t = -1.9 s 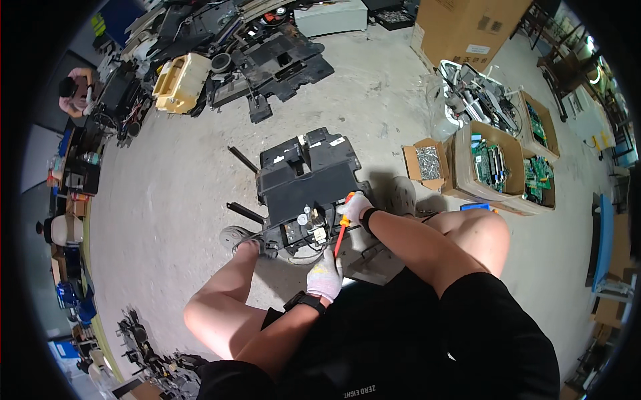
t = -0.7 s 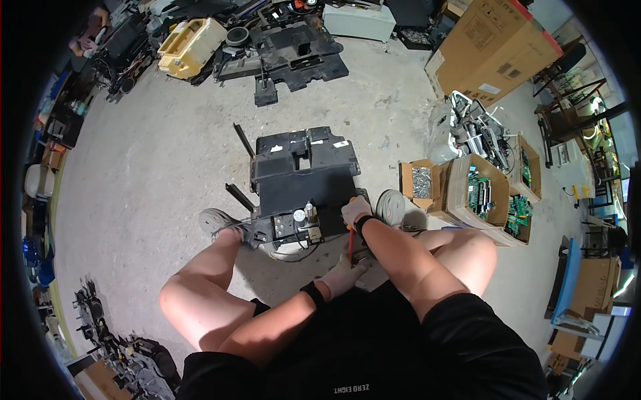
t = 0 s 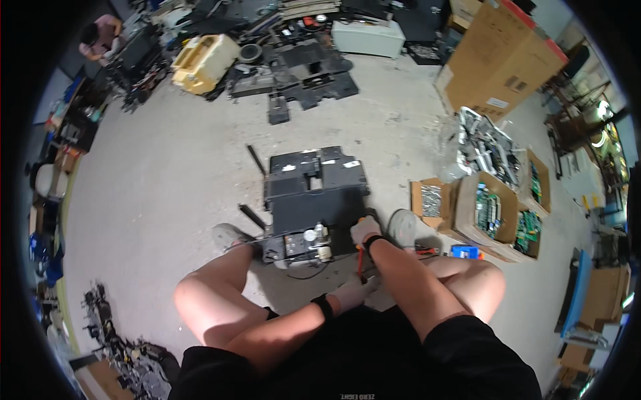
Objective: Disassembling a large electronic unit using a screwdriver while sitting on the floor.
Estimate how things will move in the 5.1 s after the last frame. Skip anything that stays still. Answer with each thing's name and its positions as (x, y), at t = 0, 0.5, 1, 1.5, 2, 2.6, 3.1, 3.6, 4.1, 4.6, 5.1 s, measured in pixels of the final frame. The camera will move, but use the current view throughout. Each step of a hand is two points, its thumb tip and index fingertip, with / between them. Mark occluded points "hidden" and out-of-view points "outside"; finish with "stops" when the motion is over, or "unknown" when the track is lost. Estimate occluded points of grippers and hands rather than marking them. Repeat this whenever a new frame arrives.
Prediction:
red and yellow screwdriver: (361, 252) (356, 253) (345, 258) (336, 252) (341, 256) (343, 256) (347, 256) (339, 239) (351, 225) (377, 207) (393, 216)
left hand: (378, 282)/(370, 282) (254, 183)/(247, 182) (235, 194)/(232, 198) (228, 194)/(228, 197) (220, 193)/(232, 203) (217, 193)/(225, 203) (219, 192)/(229, 203) (218, 195)/(230, 207) (220, 192)/(231, 202) (221, 190)/(233, 201) (225, 199)/(224, 202)
right hand: (358, 229)/(359, 230) (356, 233)/(359, 231) (345, 229)/(349, 225) (333, 219)/(338, 222) (339, 226)/(343, 225) (336, 229)/(338, 228) (338, 230)/(340, 227) (338, 243)/(337, 237) (343, 228)/(350, 228) (359, 222)/(357, 219) (379, 230)/(376, 225)

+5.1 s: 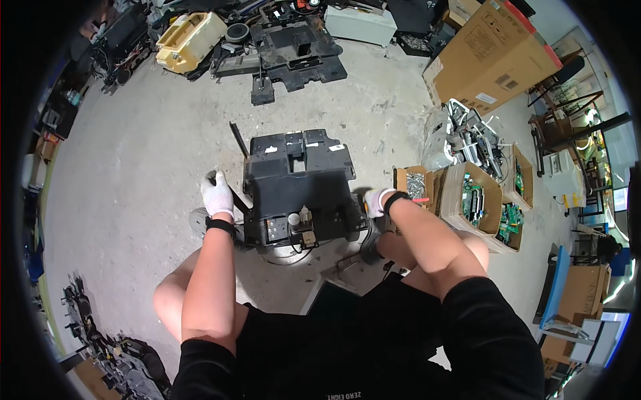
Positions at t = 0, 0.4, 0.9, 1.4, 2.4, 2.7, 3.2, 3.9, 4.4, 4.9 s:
red and yellow screwdriver: (393, 202) (300, 208) (289, 237) (286, 233) stops
left hand: (220, 171)/(218, 174) (303, 191)/(301, 180) (295, 237)/(287, 228) (292, 236)/(283, 227) (291, 240)/(284, 231) stops
right hand: (378, 214)/(374, 210) (306, 165)/(302, 178) (331, 211)/(337, 207) (346, 195)/(353, 194) (349, 205)/(350, 203) (342, 199)/(347, 200) (342, 205)/(342, 203) (339, 203)/(343, 201) (335, 212)/(340, 209) (337, 208)/(334, 208)

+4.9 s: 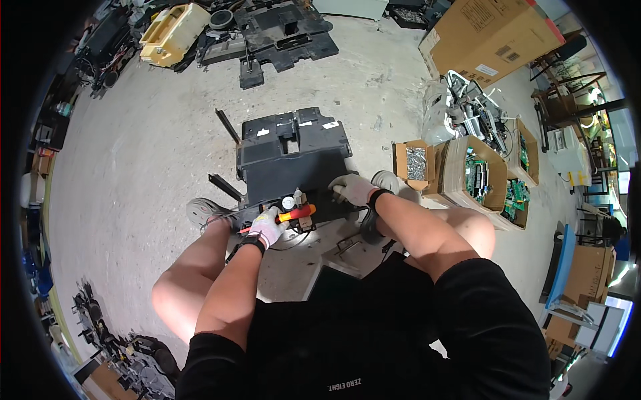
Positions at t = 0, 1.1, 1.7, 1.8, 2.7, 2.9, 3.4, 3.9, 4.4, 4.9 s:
right hand: (334, 188)/(332, 187) (337, 186)/(330, 186) (337, 177)/(341, 188) (338, 178)/(343, 187) (335, 186)/(335, 191) (336, 182)/(336, 178) (341, 175)/(338, 177) (335, 179)/(337, 169) (334, 183)/(333, 183) (337, 176)/(333, 177)

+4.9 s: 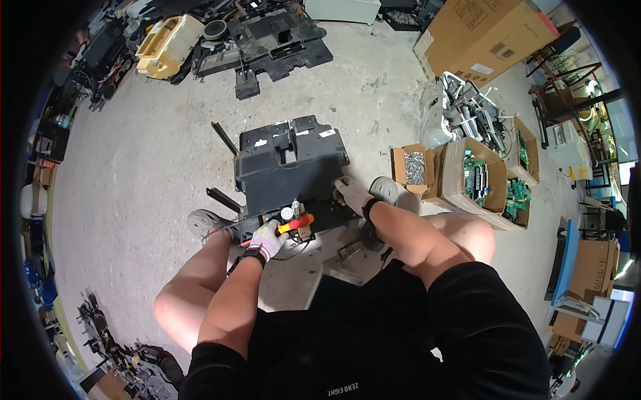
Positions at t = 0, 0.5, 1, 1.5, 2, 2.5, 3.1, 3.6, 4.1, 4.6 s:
red and yellow screwdriver: (281, 229) (284, 229) (284, 229) (283, 230) (284, 229) (282, 231) (286, 228) (284, 230) (286, 236) (303, 161)
left hand: (287, 234)/(278, 228) (287, 234)/(279, 227) (288, 235)/(279, 227) (288, 235)/(279, 227) (288, 234)/(280, 227) (289, 236)/(280, 228) (291, 235)/(282, 228) (289, 235)/(280, 229) (296, 241)/(286, 235) (311, 158)/(311, 152)
right hand: (335, 184)/(331, 186) (337, 160)/(336, 169) (327, 186)/(332, 189) (330, 183)/(334, 188) (334, 182)/(336, 187) (338, 183)/(338, 191) (341, 189)/(341, 192) (345, 180)/(341, 188) (330, 187)/(331, 182) (331, 190)/(334, 188)

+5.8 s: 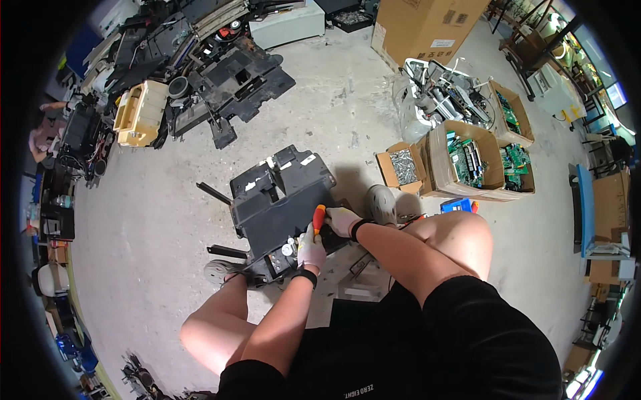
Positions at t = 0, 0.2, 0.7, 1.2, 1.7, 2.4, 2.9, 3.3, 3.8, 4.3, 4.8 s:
red and yellow screwdriver: (314, 236) (311, 236) (305, 228) (319, 242) (299, 241) (309, 243) (313, 246) (309, 244) (315, 248) (348, 249) (325, 248)
left hand: (315, 236)/(311, 223) (313, 238)/(307, 224) (317, 226)/(317, 219) (323, 242)/(320, 234) (310, 233)/(304, 229) (315, 238)/(310, 233) (318, 240)/(311, 238) (318, 238)/(310, 245) (321, 242)/(314, 250) (356, 249)/(355, 249) (326, 249)/(325, 246)
right hand: (321, 219)/(324, 216) (324, 220)/(329, 217) (329, 223)/(328, 209) (330, 233)/(331, 223) (326, 223)/(326, 221) (329, 227)/(324, 222) (329, 229)/(326, 224) (325, 226)/(322, 220) (325, 229)/(322, 224) (324, 223)/(324, 217) (322, 214)/(323, 211)

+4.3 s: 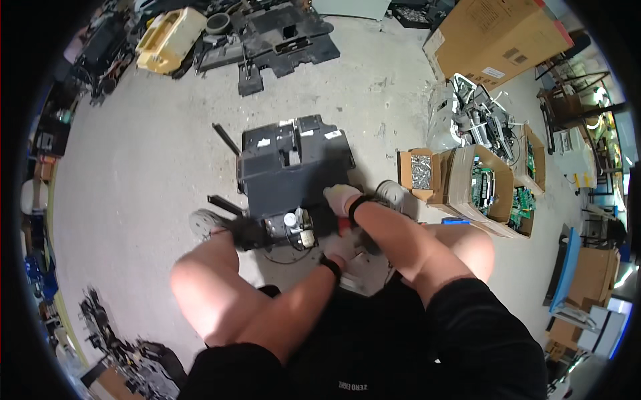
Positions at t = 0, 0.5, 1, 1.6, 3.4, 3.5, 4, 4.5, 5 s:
red and yellow screwdriver: (345, 235) (322, 227) (314, 217) (333, 220) (307, 220) (335, 216) (357, 164) (345, 211) (353, 225)
left hand: (353, 237)/(350, 237) (323, 229)/(322, 226) (314, 215)/(315, 217) (339, 219)/(333, 220) (331, 202)/(329, 190) (332, 199)/(324, 190) (329, 204)/(328, 199) (329, 205)/(328, 199) (325, 202)/(323, 200)
right hand: (329, 202)/(329, 196) (332, 192)/(332, 189) (329, 198)/(328, 194) (335, 199)/(331, 191) (314, 209)/(313, 203) (347, 225)/(337, 223) (359, 180)/(358, 173) (347, 223)/(346, 217) (359, 231)/(354, 226)

